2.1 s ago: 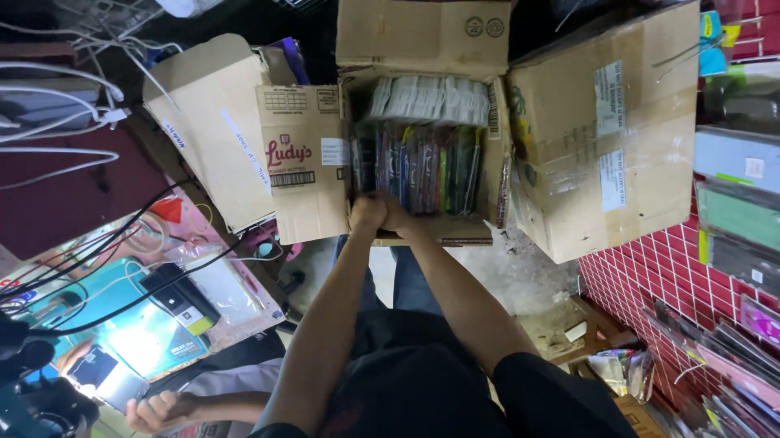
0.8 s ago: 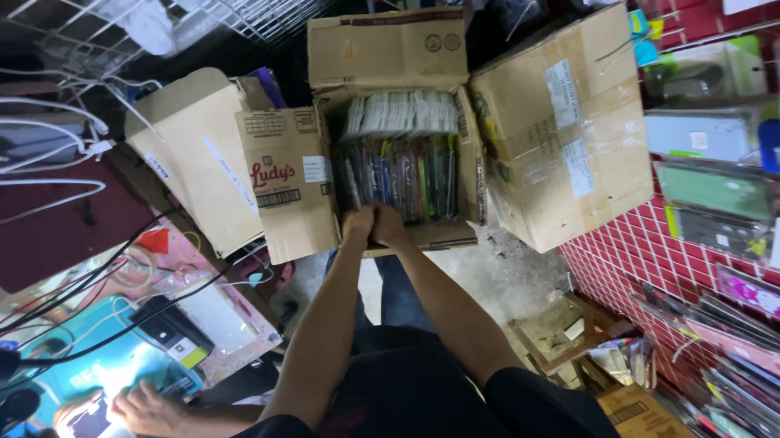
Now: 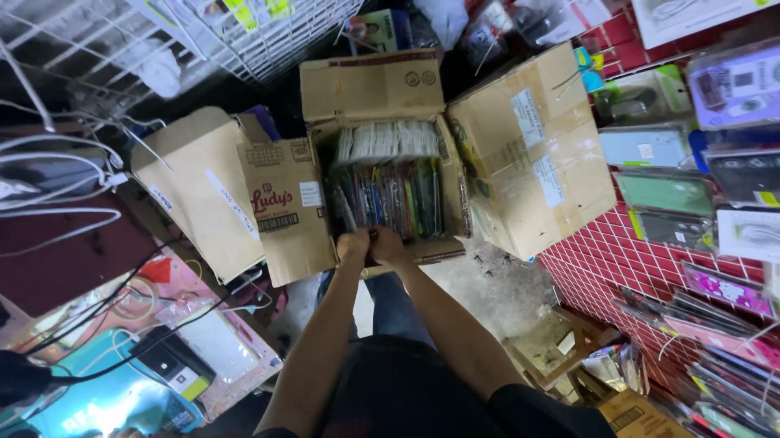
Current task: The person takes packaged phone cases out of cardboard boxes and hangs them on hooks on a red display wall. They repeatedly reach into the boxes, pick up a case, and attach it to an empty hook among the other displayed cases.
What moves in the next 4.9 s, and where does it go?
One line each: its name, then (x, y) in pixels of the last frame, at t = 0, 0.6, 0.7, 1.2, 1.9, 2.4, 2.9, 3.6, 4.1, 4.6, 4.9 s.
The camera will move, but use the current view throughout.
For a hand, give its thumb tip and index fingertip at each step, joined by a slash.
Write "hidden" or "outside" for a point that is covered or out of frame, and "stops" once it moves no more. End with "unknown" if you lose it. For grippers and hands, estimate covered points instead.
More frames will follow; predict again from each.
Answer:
packaged clear phone case with dark rim: (345, 214) (401, 222) (416, 221) (497, 254) (634, 364) outside outside outside outside hidden hidden
left hand: (363, 228)/(357, 239) (395, 225)/(389, 241) (409, 224)/(402, 234) (468, 281)/(457, 252) (574, 388)/(579, 368) outside outside outside outside outside outside
right hand: (367, 242)/(367, 232) (422, 236)/(418, 238) (436, 245)/(432, 235) (483, 296)/(515, 263) (616, 424)/(658, 398) outside/(685, 435) outside outside outside unknown

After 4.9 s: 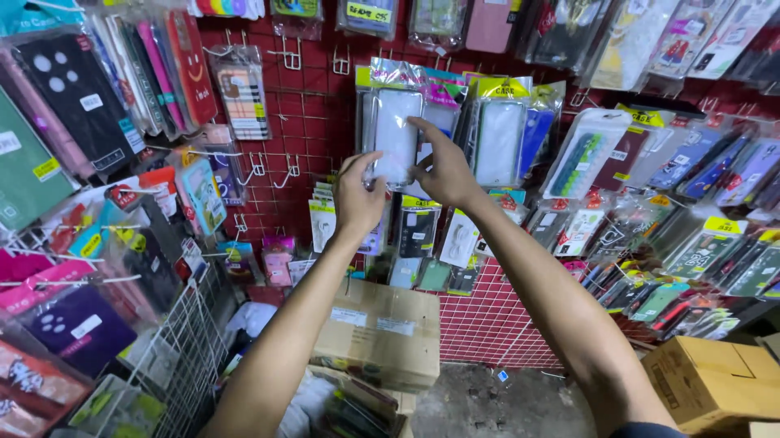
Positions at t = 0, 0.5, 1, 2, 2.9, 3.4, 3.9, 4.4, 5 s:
packaged clear phone case with dark rim: (395, 129) (383, 115) (381, 109) (377, 133) hidden hidden hidden hidden hidden
left hand: (381, 178)/(378, 153) (372, 156)/(366, 132) (368, 151)/(365, 126) (363, 267)/(358, 251) outside outside outside outside outside
right hand: (414, 172)/(411, 117) (401, 159)/(391, 111) (400, 153)/(388, 108) (382, 250)/(373, 228) outside outside outside outside outside

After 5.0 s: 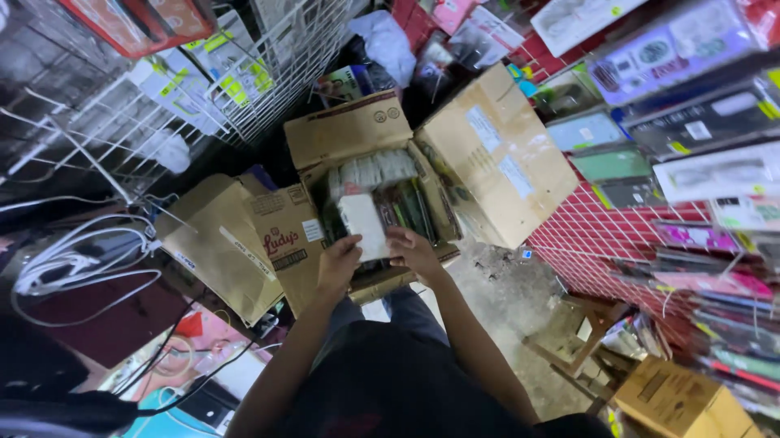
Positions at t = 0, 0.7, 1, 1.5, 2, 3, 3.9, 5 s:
packaged pale white phone case with red tab: (362, 223) (432, 237) (466, 258) (522, 310) (551, 347) (572, 371) (611, 383) outside
left hand: (360, 249)/(361, 238) (420, 277)/(415, 260) (447, 296)/(445, 281) (497, 346)/(496, 332) (518, 377)/(525, 365) (548, 406)/(538, 374) (580, 437)/(600, 433) outside
right hand: (391, 246)/(389, 230) (443, 283)/(454, 260) (475, 304)/(485, 281) (522, 350)/(540, 331) (555, 386)/(565, 368) (572, 403)/(579, 381) (616, 390)/(589, 368) outside

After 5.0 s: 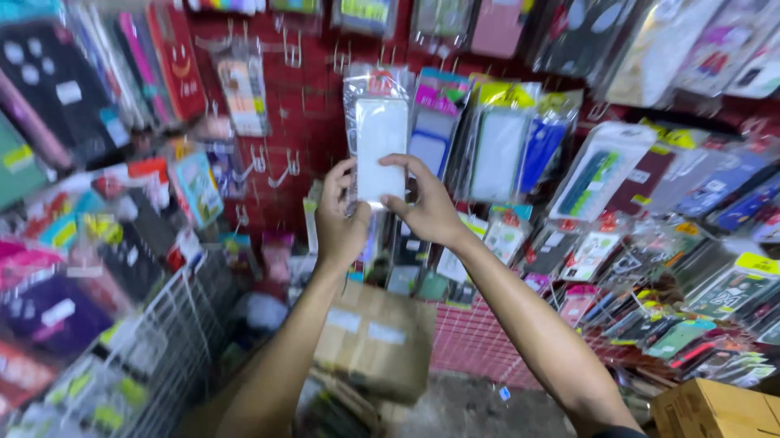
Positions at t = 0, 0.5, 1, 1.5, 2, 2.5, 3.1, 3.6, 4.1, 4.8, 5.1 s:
packaged pale white phone case with red tab: (380, 144) (385, 113) (379, 128) (392, 149) stops
left hand: (364, 204)/(350, 161) (368, 161)/(367, 117) (362, 163)/(362, 130) (357, 202)/(336, 161) (327, 306)/(303, 274) outside outside outside outside outside outside
right hand: (384, 201)/(383, 163) (394, 160)/(392, 96) (385, 168)/(386, 113) (390, 197)/(403, 144) (391, 277)/(397, 243) (346, 397)/(341, 364) outside outside outside outside outside

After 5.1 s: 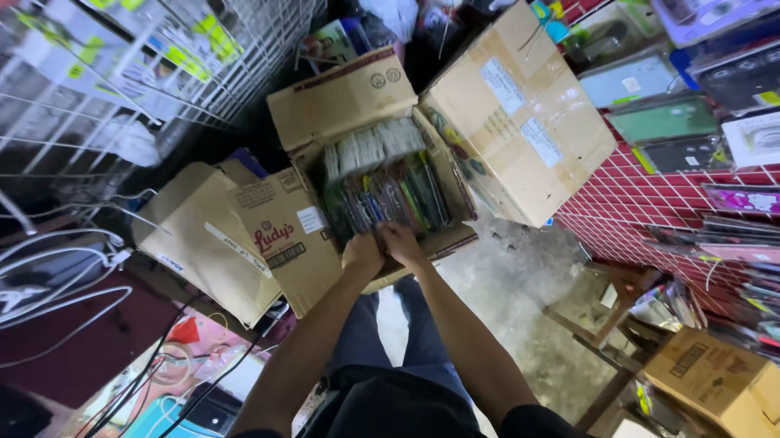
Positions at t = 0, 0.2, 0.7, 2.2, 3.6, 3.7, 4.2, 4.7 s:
packaged black 'pro case' phone case: hidden (365, 222) (402, 211) (588, 276) outside outside hidden hidden
left hand: (377, 249)/(371, 244) (374, 253)/(365, 244) (397, 270)/(387, 252) (560, 366)/(564, 332) (709, 379)/(771, 381) (740, 384)/outside unknown
right hand: (380, 226)/(376, 227) (381, 237)/(377, 232) (415, 267)/(424, 228) (569, 327)/(630, 292) outside outside unknown

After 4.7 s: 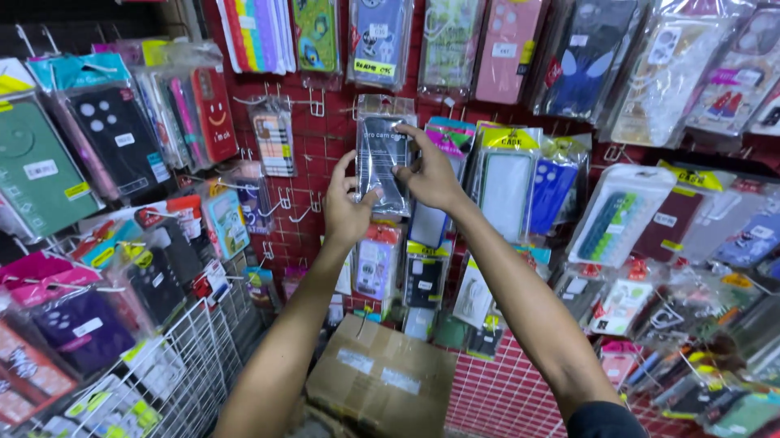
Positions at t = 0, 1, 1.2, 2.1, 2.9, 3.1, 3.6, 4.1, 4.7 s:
left hand: (380, 192)/(353, 151) (362, 210)/(345, 191) (331, 283)/(316, 268) outside outside outside outside outside outside
right hand: (396, 172)/(399, 126) (394, 194)/(404, 149) (364, 230)/(362, 193) outside outside outside outside outside outside

